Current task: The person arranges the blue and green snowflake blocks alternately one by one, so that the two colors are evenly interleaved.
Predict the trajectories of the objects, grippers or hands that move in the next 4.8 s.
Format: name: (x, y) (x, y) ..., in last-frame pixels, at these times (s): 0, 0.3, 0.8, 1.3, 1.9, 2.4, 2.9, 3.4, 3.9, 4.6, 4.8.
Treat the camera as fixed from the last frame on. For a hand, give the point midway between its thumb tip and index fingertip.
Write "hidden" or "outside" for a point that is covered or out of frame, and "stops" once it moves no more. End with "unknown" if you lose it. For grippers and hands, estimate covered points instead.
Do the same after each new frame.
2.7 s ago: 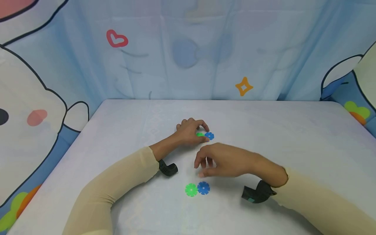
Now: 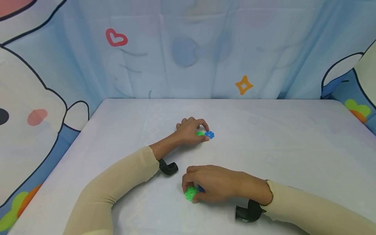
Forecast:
green snowflake block: (191, 193) (193, 194) (193, 194) (194, 195) (194, 186) (202, 160) (213, 131) (219, 131) stops
right hand: (200, 195) (200, 196) (200, 197) (203, 196) (204, 186) (212, 160) (222, 133) (228, 132) stops

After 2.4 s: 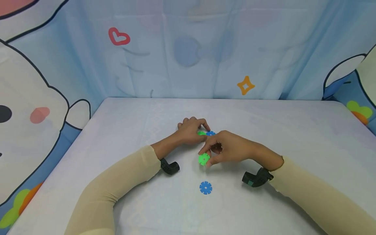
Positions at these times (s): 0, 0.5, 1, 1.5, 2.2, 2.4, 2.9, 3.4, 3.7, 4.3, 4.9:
green snowflake block: (204, 159) (215, 131) (220, 131) stops
left hand: (218, 133) (219, 133) (219, 134) (220, 133) (220, 133) (220, 133) (220, 133) (219, 134) (219, 134) (223, 130) (227, 131)
right hand: (213, 160) (224, 133) (230, 132) (229, 133) (229, 133) (229, 133) (230, 133) (230, 133) (230, 133) (232, 124) (221, 177)

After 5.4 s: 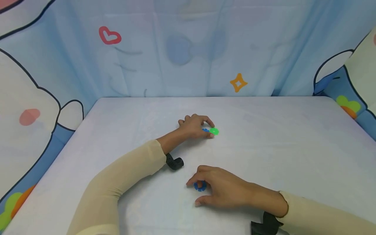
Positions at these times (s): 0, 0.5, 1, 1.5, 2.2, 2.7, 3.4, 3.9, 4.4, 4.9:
right hand: (201, 192) (209, 188) (209, 184) (210, 182) (211, 184) (212, 184) (211, 187) (210, 186) (210, 186) (210, 180)

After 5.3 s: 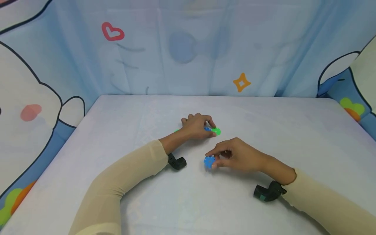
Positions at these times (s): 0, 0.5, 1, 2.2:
blue snowflake block: (210, 161) (227, 126) (227, 130) (225, 130)
right hand: (219, 160) (236, 127) (235, 129) (234, 130)

